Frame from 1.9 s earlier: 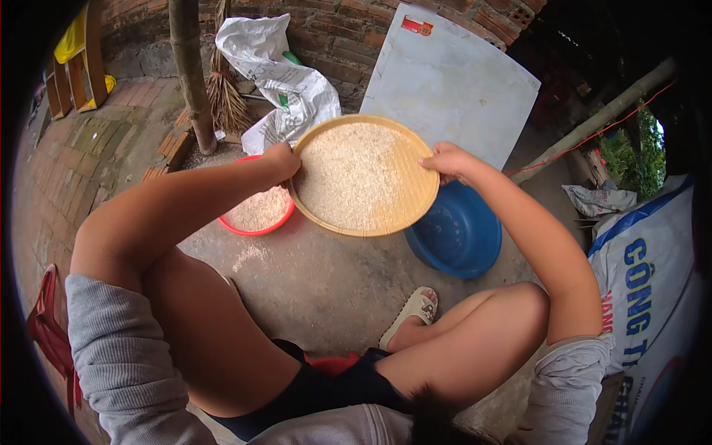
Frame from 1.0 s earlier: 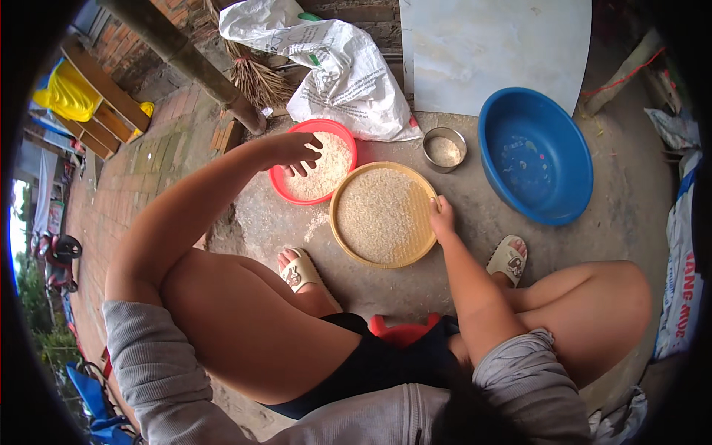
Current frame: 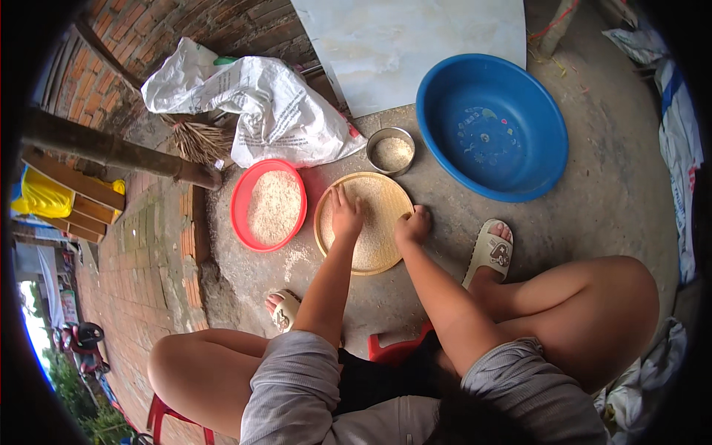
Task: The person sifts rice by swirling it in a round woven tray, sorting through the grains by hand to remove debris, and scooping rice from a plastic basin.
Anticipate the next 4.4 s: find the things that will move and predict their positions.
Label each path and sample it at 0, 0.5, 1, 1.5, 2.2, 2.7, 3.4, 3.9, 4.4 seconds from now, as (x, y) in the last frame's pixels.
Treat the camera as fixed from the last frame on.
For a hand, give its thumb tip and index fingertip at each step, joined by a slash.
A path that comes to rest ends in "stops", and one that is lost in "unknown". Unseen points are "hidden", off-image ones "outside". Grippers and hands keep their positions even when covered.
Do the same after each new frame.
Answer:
left hand: (357, 197)/(339, 183) (393, 228)/(390, 208) (365, 205)/(364, 202) (371, 208)/(370, 203) (346, 216)/(332, 202) unknown
right hand: (408, 216)/(415, 210) (406, 208)/(413, 206) (378, 199)/(383, 197) (371, 189)/(358, 189) (379, 104)/(378, 123) (372, 136)/(374, 129) (361, 192)/(361, 180) (331, 195)/(332, 187) (323, 206)/(322, 202)

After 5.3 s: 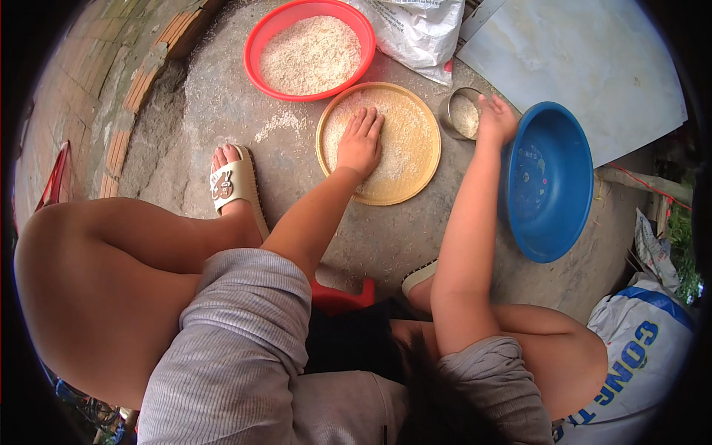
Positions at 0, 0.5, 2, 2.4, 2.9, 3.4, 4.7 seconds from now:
round woven bamboo tray: (378, 144) (378, 144) (378, 144) (372, 141) (423, 130) (614, 4) (555, 104)
right hand: (477, 97)/(486, 96) (417, 146)/(438, 133) (421, 158)/(438, 148) (421, 156)/(428, 155) (467, 165)/(475, 169) (664, 90)/(649, 80) (609, 140)/(600, 139)

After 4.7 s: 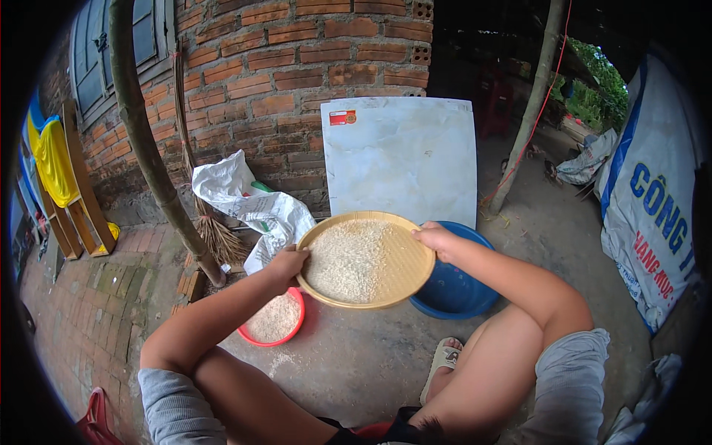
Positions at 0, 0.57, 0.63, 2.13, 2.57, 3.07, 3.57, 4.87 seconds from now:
round woven bamboo tray: (365, 259) (354, 258) (359, 259) (380, 255) (375, 269) (366, 272) (357, 281) (368, 286)
left hand: (308, 250)/(310, 252) (300, 239)/(307, 248) (304, 237)/(310, 244) (317, 240)/(318, 241) (321, 259)/(325, 262) (317, 250)/(318, 252) (307, 262)/(309, 261) (380, 286)/(386, 282)
right hand: (410, 231)/(413, 233) (406, 239)/(405, 248) (414, 236)/(412, 244) (429, 234)/(419, 234) (418, 247)/(410, 247) (408, 259)/(400, 257) (402, 269)/(396, 269) (414, 276)/(409, 276)

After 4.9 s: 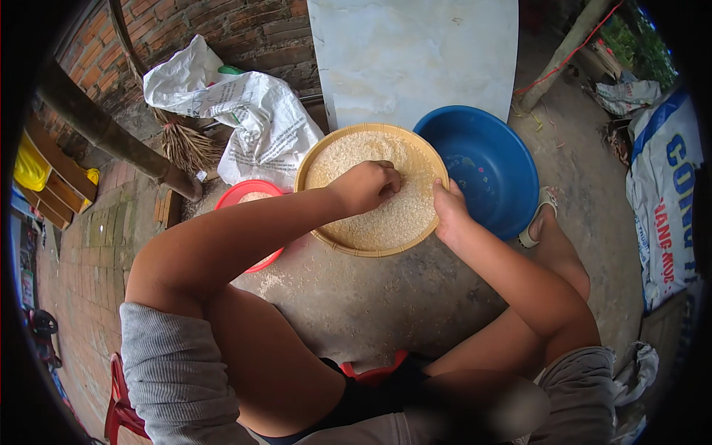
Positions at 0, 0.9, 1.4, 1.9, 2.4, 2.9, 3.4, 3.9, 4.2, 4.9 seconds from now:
round woven bamboo tray: (372, 189) (454, 151) (398, 172) (394, 191) (384, 201) (418, 175) (441, 187) (405, 216) (335, 212) (272, 240)
left hand: (389, 194)/(398, 189) (375, 151)/(373, 126) (335, 133)/(338, 135) (329, 158)/(322, 154) (317, 162)/(321, 156) (332, 122)/(337, 114) (356, 121)/(361, 119) (320, 167)/(321, 161) (267, 167)/(273, 161) (217, 207)/(225, 203)
right hand: (435, 179)/(428, 178) (504, 170)/(501, 170) (461, 160)/(451, 159) (454, 173)/(440, 174) (455, 186)/(440, 187) (503, 168)/(482, 163) (536, 181)/(518, 167) (497, 210)/(475, 194) (426, 212)/(415, 190) (338, 229)/(334, 207)

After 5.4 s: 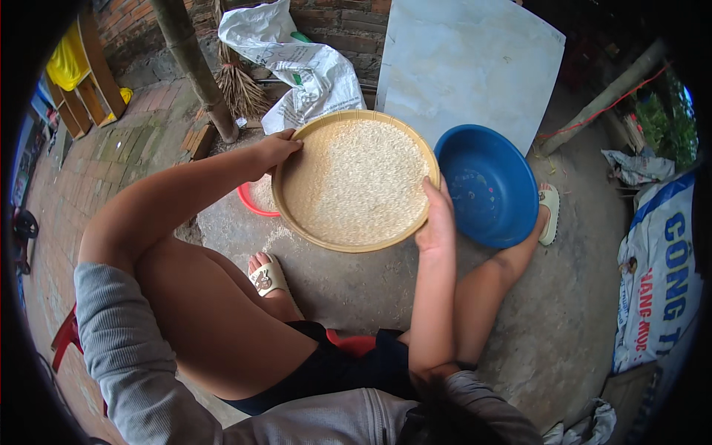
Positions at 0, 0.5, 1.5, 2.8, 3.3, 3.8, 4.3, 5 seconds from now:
round woven bamboo tray: (356, 180) (375, 166) (431, 170) (387, 177) (389, 179) (405, 178) (402, 176) (356, 179)
left hand: (303, 142)/(307, 141) (342, 139)/(346, 125) (403, 165)/(408, 164) (336, 134)/(330, 132) (332, 132)/(330, 132) (353, 132)/(348, 127) (349, 127)/(345, 127) (310, 135)/(312, 138)
right hand: (427, 178)/(425, 162) (445, 180)/(441, 167) (479, 198)/(480, 189) (454, 179)/(447, 167) (458, 176)/(449, 161) (471, 183)/(464, 165) (470, 183)/(465, 165) (430, 183)/(426, 169)

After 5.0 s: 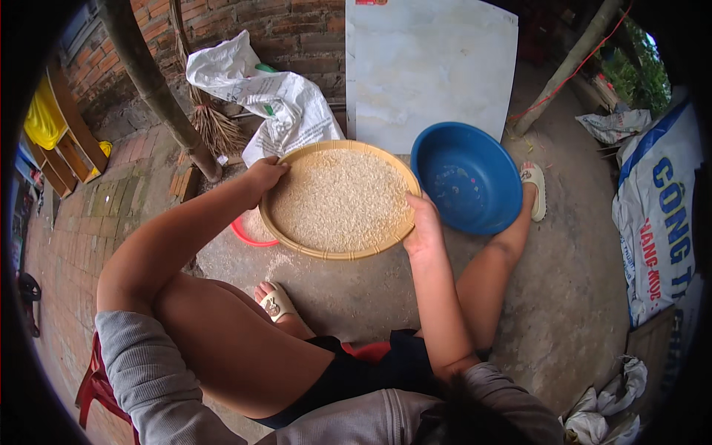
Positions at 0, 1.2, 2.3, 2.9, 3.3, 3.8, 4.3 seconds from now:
round woven bamboo tray: (339, 199) (362, 120) (272, 160) (258, 183) (282, 163) (231, 203) (238, 200)
left hand: (289, 165)/(292, 167) (281, 116)/(290, 114) (195, 168)/(194, 169) (198, 188)/(195, 194) (214, 168)/(216, 171) (170, 206)/(171, 202) (177, 212)/(178, 209)
right hand: (408, 190)/(403, 177) (433, 100)/(429, 104) (337, 98)/(325, 101) (319, 131)/(314, 136) (345, 121)/(334, 128) (294, 151)/(285, 159) (287, 139)/(281, 143)

